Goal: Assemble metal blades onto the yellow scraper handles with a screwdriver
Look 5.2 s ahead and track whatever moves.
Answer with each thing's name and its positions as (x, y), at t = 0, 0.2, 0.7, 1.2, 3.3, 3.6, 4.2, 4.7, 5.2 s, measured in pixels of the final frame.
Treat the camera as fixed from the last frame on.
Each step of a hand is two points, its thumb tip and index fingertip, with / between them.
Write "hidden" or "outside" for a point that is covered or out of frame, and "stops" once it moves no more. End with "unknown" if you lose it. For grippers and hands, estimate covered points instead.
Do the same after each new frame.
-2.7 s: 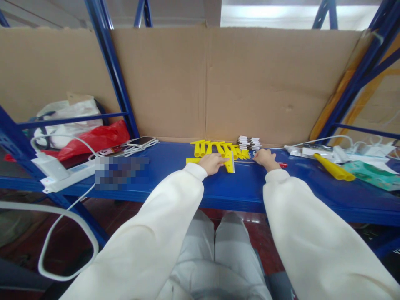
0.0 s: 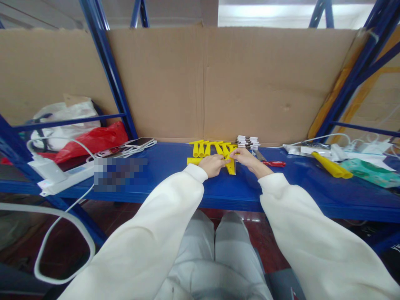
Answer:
yellow scraper with metal blade: (220, 163) (220, 162) (220, 163) (218, 161) (207, 155) (208, 156) (208, 156) (209, 161) (200, 155)
left hand: (222, 165)/(230, 162) (222, 164)/(229, 161) (222, 163)/(228, 160) (218, 160)/(224, 150) (214, 154)/(217, 148) (214, 154)/(217, 148) (214, 155)/(218, 150) (214, 162)/(214, 164) (213, 148)/(209, 144)
right hand: (230, 157)/(230, 157) (229, 155)/(229, 156) (230, 151)/(232, 148) (225, 156)/(221, 156) (258, 151)/(256, 149) (256, 157)/(254, 156) (253, 157)/(255, 154) (257, 153)/(257, 149) (237, 147)/(236, 149)

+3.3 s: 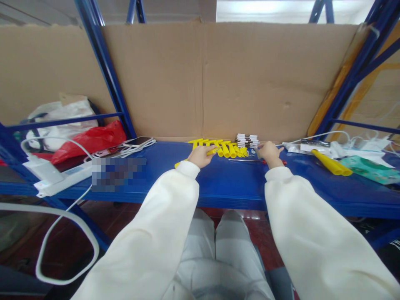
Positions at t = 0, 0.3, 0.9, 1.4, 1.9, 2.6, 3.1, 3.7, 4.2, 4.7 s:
left hand: (214, 153)/(216, 147) (214, 153)/(217, 147) (214, 154)/(218, 148) (214, 161)/(213, 163) (212, 146)/(209, 143) (223, 151)/(223, 149) (223, 152)/(221, 149) (220, 151)/(215, 150) (220, 153)/(213, 151) (220, 153)/(218, 151)
right hand: (258, 149)/(256, 148) (255, 155)/(254, 155) (253, 155)/(254, 152) (257, 151)/(256, 148) (237, 145)/(236, 147) (226, 148)/(227, 152) (226, 147)/(228, 150) (225, 145)/(227, 148) (223, 146)/(225, 149) (224, 150)/(225, 152)

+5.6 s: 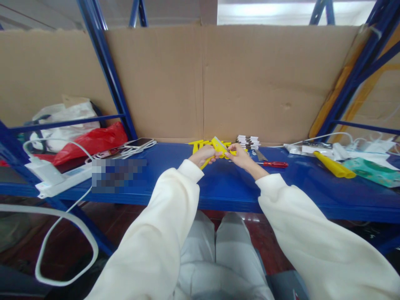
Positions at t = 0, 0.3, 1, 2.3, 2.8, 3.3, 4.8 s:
yellow scraper with metal blade: (213, 154) (213, 154) (213, 155) (209, 154) (201, 152) (197, 154) (201, 155)
red-handled screwdriver: (265, 164) (265, 164) (265, 164) (265, 164) (260, 163) (255, 164) (242, 157)
left hand: (222, 156)/(219, 153) (221, 156)/(220, 154) (221, 157)/(221, 155) (217, 153)/(216, 151) (209, 152)/(207, 150) (205, 155)/(203, 152) (207, 157)/(207, 156)
right hand: (224, 152)/(226, 150) (223, 154)/(223, 154) (222, 156)/(225, 155) (246, 149)/(246, 148) (269, 162)/(269, 164) (261, 164)/(259, 164) (251, 160)/(248, 160)

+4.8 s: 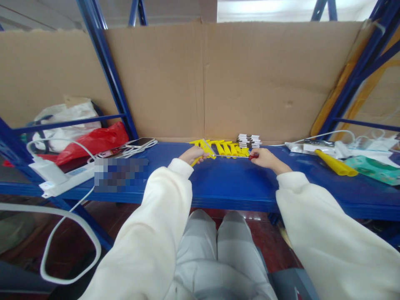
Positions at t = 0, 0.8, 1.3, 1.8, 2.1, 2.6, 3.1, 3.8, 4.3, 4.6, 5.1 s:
yellow scraper with metal blade: (202, 154) (202, 152) (201, 150) (200, 146) (200, 143) (202, 143) (202, 152) stops
left hand: (208, 156)/(208, 155) (205, 156)/(205, 158) (204, 152)/(203, 153) (203, 146)/(203, 146) (203, 142)/(203, 142) (207, 143)/(207, 146) (208, 155)/(209, 153) (205, 156)/(207, 155) stops
right hand: (252, 159)/(249, 159) (241, 165)/(249, 165) (237, 166)/(246, 164) (235, 163)/(244, 163) (235, 161)/(245, 160) (237, 160)/(246, 163) (241, 164)/(250, 161) (245, 161)/(247, 160) (245, 161)/(246, 160) (248, 157)/(247, 155) (248, 154)/(247, 152)

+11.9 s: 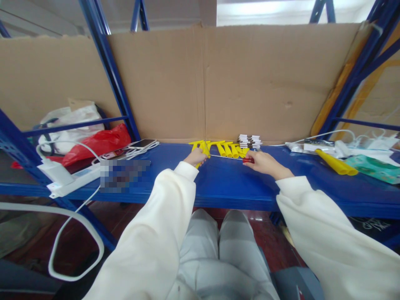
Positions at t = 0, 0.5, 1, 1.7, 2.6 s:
red-handled screwdriver: (240, 159) (241, 160) (240, 161) (241, 161) (250, 162)
right hand: (244, 162)/(246, 160) (243, 162)/(246, 163) (243, 163)/(245, 165) (243, 164)/(244, 167) (256, 164)/(255, 164)

